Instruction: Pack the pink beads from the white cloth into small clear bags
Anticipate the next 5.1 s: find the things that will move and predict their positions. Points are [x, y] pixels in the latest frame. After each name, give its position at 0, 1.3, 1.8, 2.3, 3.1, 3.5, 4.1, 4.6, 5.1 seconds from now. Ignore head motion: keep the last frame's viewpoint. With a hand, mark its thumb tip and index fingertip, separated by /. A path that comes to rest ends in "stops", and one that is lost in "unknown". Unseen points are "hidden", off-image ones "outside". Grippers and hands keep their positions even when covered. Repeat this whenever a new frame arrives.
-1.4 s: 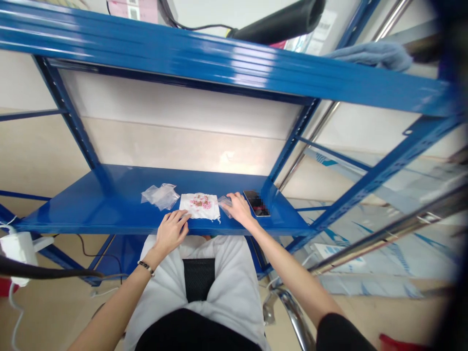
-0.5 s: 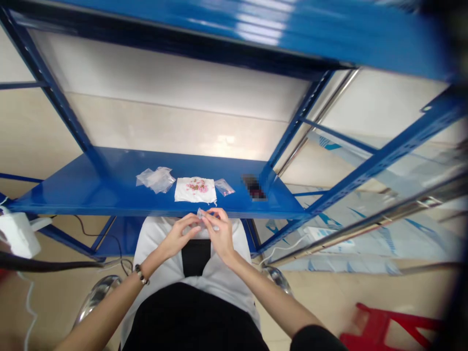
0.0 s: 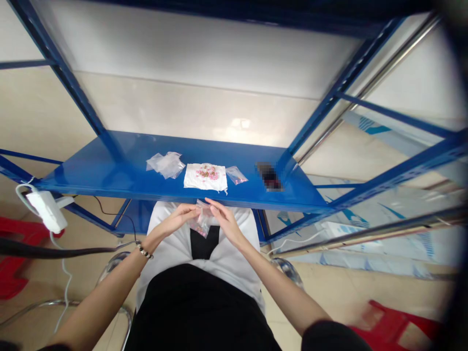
small clear zip bag: [203, 218] [208, 217] [207, 220] [206, 222] [204, 217] [208, 219] [208, 219] [211, 212] [208, 200]
left hand: [203, 211]/[202, 221] [200, 212]/[195, 218] [211, 224]/[207, 228] [208, 223]/[207, 230] [198, 219]/[196, 223] [201, 223]/[199, 227] [203, 223]/[200, 228] [202, 205]/[207, 212] [198, 204]/[202, 205]
right hand: [211, 209]/[206, 201] [207, 215]/[210, 219] [207, 217]/[208, 222] [206, 219]/[207, 224] [211, 222]/[213, 223] [213, 223]/[212, 217] [213, 223]/[209, 215] [215, 209]/[214, 205] [230, 193]/[227, 187]

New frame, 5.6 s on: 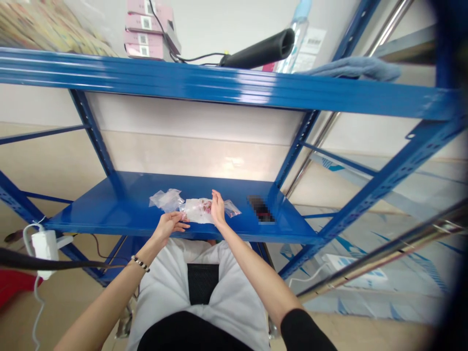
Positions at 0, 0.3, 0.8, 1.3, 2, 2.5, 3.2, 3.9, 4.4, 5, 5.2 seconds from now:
small clear zip bag: [192, 208] [193, 208] [194, 208] [199, 204] [201, 201] [201, 203] [196, 207] [173, 192] [172, 197] hidden hidden
left hand: [184, 214]/[186, 216] [187, 213]/[188, 215] [189, 210]/[187, 207] [197, 201]/[194, 195] [199, 197]/[202, 179] [201, 199]/[202, 189] [192, 215]/[193, 202] [172, 195]/[170, 188] [174, 208]/[173, 198] [195, 232]/[200, 217] [188, 227]/[191, 215]
right hand: [216, 193]/[212, 190] [211, 195]/[208, 192] [211, 195]/[206, 194] [211, 196]/[205, 197] [212, 197]/[206, 198] [211, 197]/[205, 200] [212, 196]/[206, 199] [212, 196]/[206, 200] [212, 196]/[206, 200] [223, 198]/[215, 197] [226, 211]/[221, 212]

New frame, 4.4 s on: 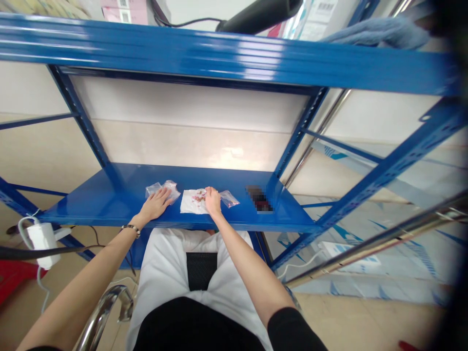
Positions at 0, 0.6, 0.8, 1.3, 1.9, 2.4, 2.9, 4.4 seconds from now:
left hand: [171, 200]/[171, 190] [193, 223]/[197, 208] [186, 218]/[189, 206] [188, 223]/[193, 211] [192, 229]/[201, 213] [188, 230]/[200, 214] [187, 231]/[199, 215] [185, 220]/[188, 210]
right hand: [210, 187]/[204, 191] [221, 189]/[213, 188] [224, 202]/[219, 203] [216, 209]/[214, 209] [205, 196]/[203, 199] [209, 208]/[208, 208] [205, 200]/[204, 204] [207, 194]/[206, 196]

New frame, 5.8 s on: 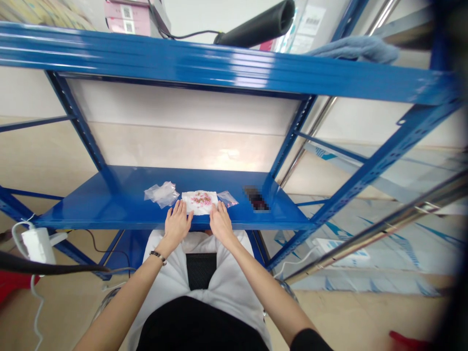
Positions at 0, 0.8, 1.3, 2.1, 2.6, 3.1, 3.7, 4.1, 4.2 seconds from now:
left hand: [192, 212]/[187, 202] [197, 205]/[195, 195] [193, 195]/[199, 193] [192, 192]/[198, 189] [190, 208]/[191, 198] [190, 227]/[190, 210] stops
right hand: [212, 211]/[212, 203] [211, 210]/[209, 196] [208, 208]/[204, 194] [205, 204]/[201, 192] [214, 208]/[210, 193] [216, 220]/[214, 205] [229, 209]/[228, 199] [234, 209]/[231, 201] [234, 210]/[230, 201]

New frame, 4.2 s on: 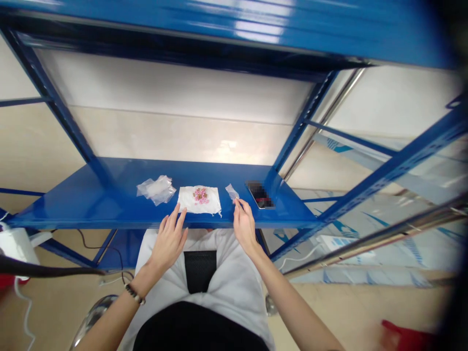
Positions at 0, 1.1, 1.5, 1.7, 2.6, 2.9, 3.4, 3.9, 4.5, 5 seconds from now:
small clear zip bag: [233, 194] [202, 250] [194, 232] [196, 234] [200, 235] [200, 241] [201, 239] [199, 241] stops
left hand: [187, 228]/[188, 209] [201, 254]/[201, 259] [190, 226]/[188, 228] [191, 227]/[189, 225] [200, 236]/[199, 243] [203, 239]/[199, 244] [203, 240]/[205, 243] [197, 242]/[197, 247] [189, 240]/[191, 244] [194, 249]/[191, 254]
right hand: [237, 208]/[233, 198] [203, 231]/[199, 226] [206, 231]/[202, 224] [206, 232]/[203, 232] [204, 233]/[202, 236] [201, 238]/[200, 240] [201, 237]/[201, 240] [200, 239]/[202, 242] [206, 238]/[205, 240] [200, 246]/[199, 235]

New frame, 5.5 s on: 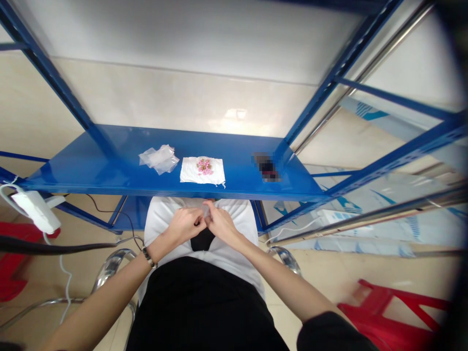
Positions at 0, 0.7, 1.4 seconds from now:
small clear zip bag: [206, 212] [208, 200] [200, 189]
left hand: [201, 219]/[199, 223] [199, 199]/[203, 204] [187, 187]/[191, 190]
right hand: [209, 217]/[204, 204] [212, 205]/[206, 190] [224, 178]/[224, 169]

